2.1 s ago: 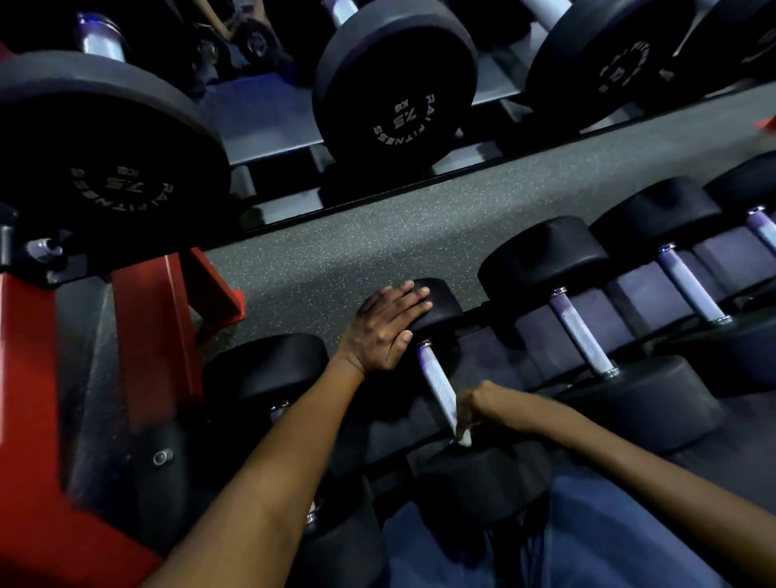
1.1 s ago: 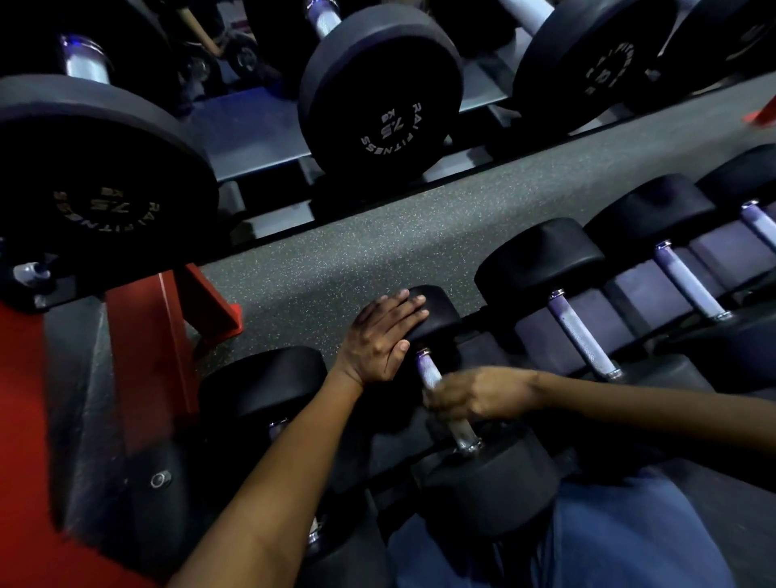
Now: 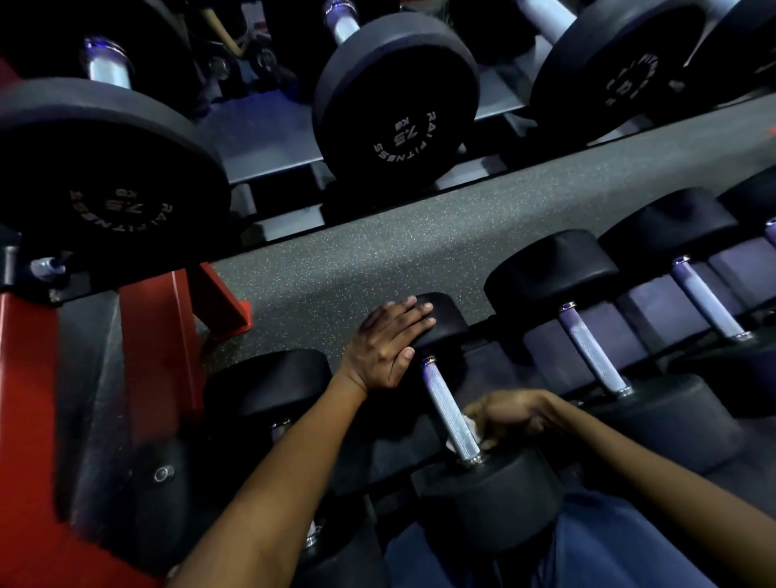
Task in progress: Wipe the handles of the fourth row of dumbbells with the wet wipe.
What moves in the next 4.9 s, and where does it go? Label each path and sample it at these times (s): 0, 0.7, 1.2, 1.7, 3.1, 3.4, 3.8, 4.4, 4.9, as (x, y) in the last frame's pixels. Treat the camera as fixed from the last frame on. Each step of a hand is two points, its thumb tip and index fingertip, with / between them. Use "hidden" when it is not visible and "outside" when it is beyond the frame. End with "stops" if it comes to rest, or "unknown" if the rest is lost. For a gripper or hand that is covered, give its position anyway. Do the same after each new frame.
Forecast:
white wet wipe: (467, 432) (459, 398) (436, 386) (416, 376) (418, 388) (420, 381) (439, 381) (473, 378) (577, 347)
left hand: (412, 337)/(427, 308) (410, 336)/(425, 309) (411, 335)/(426, 308) (411, 336)/(426, 309) (408, 340)/(425, 311) (408, 339)/(424, 310) (408, 342)/(425, 314) (414, 338)/(427, 311) (468, 332)/(427, 302)
right hand: (469, 432)/(457, 445) (461, 409)/(472, 417) (422, 384)/(430, 356) (435, 375)/(424, 372) (446, 375)/(429, 375) (446, 378)/(435, 372) (429, 375)/(427, 372) (486, 372)/(471, 368) (590, 344)/(582, 346)

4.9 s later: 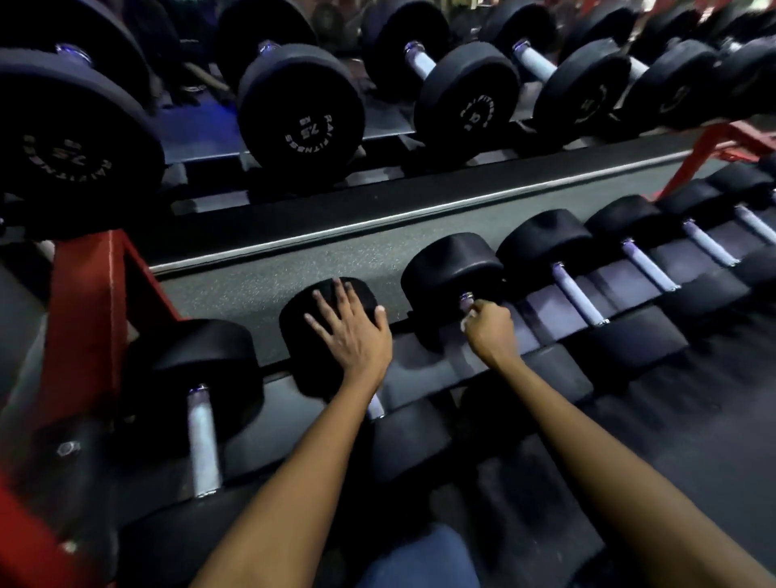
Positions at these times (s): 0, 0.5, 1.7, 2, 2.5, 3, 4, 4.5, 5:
white wet wipe: (467, 320) (505, 315) (502, 340) (516, 345) (505, 347) (484, 358) (519, 344) (488, 355) (505, 346)
left hand: (377, 307)/(343, 282) (377, 321)/(342, 292) (371, 287)/(349, 271) (365, 289)/(347, 272) (366, 292)/(346, 274) (370, 294)/(331, 269) (368, 305)/(333, 282) (366, 306)/(331, 282) (369, 298)/(332, 282)
right hand: (475, 315)/(471, 319) (517, 310)/(505, 308) (509, 338)/(499, 346) (517, 341)/(523, 339) (505, 337)/(519, 347) (486, 342)/(473, 343) (521, 340)/(513, 351) (503, 365)/(491, 364) (504, 335)/(504, 342)

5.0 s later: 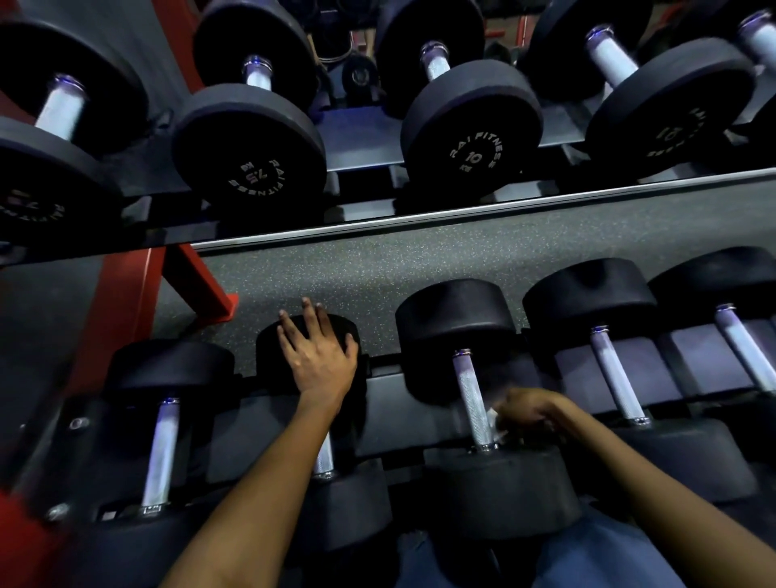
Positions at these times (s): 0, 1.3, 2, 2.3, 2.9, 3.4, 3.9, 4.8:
white wet wipe: (495, 422) (473, 366) (472, 411) (481, 412) (496, 414) (509, 415) (490, 399) (458, 371)
right hand: (497, 408)/(495, 417) (478, 373)/(484, 381) (489, 409)/(478, 412) (484, 427)/(473, 428) (478, 434)/(478, 428) (515, 414)/(494, 412) (486, 410)/(481, 407) (452, 374)/(458, 369)

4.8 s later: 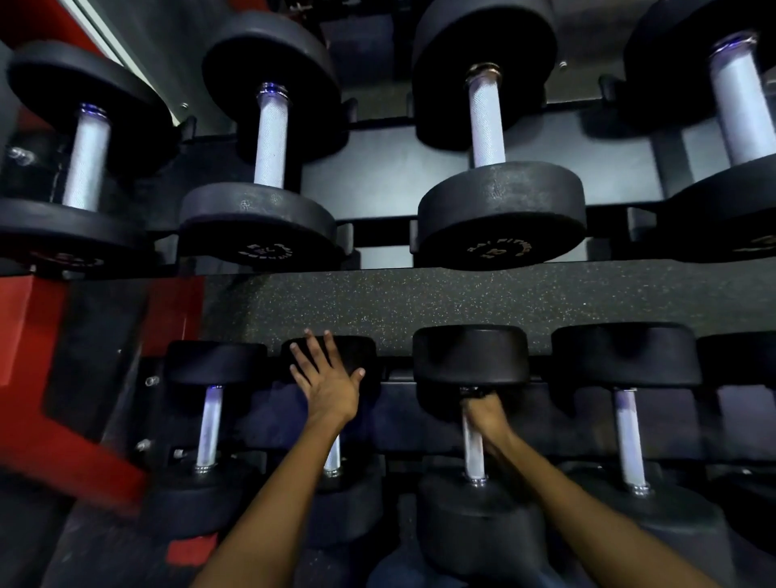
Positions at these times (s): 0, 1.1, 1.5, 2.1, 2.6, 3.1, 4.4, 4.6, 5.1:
white wet wipe: (464, 404) (485, 405) (492, 406) hidden hidden (558, 406) (618, 469) (655, 482) (647, 475)
left hand: (361, 367)/(322, 333) (360, 368)/(322, 333) (360, 370)/(324, 334) (361, 375)/(326, 339) (362, 371)/(326, 339) (519, 375)/(477, 337) (515, 364)/(486, 327) (514, 365)/(485, 329) (513, 378)/(488, 335)
right hand: (458, 406)/(465, 402) (475, 411)/(472, 408) (501, 404)/(487, 408) (460, 403)/(464, 392) (463, 401)/(478, 401) (568, 417)/(550, 411) (645, 473)/(646, 487) (666, 487)/(644, 482) (654, 479)/(649, 488)

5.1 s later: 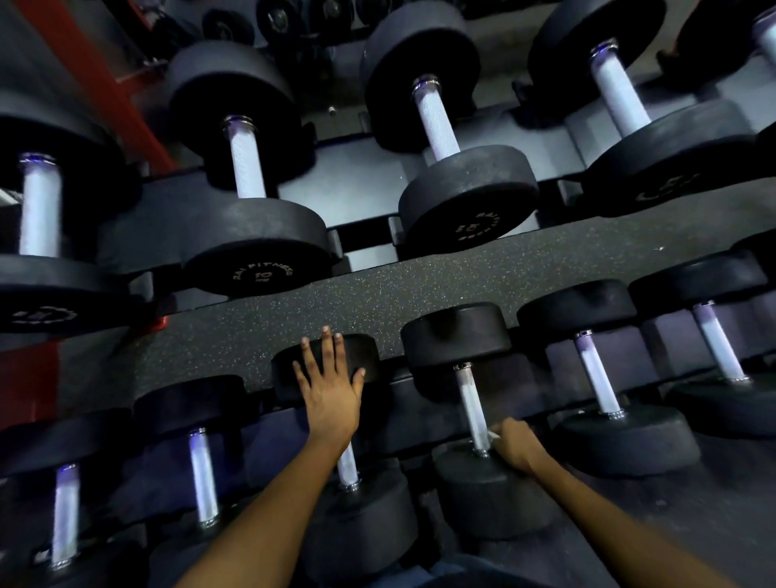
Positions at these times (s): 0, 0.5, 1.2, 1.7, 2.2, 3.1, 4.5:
white wet wipe: (492, 435) (483, 435) (469, 435) (473, 436) (480, 373) (474, 376) (477, 437)
right hand: (497, 436)/(496, 446) (474, 450)/(478, 441) (484, 441)/(475, 445) (475, 451)/(476, 439) (494, 388)/(488, 387) (480, 394)/(481, 405) (475, 421)/(475, 416)

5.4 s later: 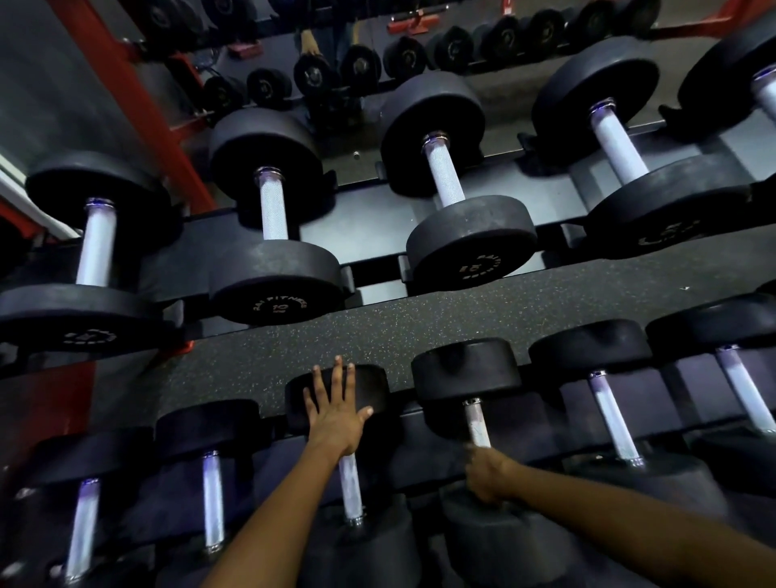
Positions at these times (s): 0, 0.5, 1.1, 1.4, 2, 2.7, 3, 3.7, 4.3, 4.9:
white wet wipe: (513, 456) (527, 446) hidden hidden hidden hidden (475, 412) (468, 413) (498, 464) (483, 413)
right hand: (472, 468)/(475, 460) (519, 439)/(515, 450) (456, 419)/(479, 410) (450, 416)/(457, 416) (451, 406)/(460, 403) (469, 427)/(468, 432) (490, 425)/(480, 423) (466, 417)/(464, 407) (489, 454)/(497, 468) (487, 426)/(497, 440)

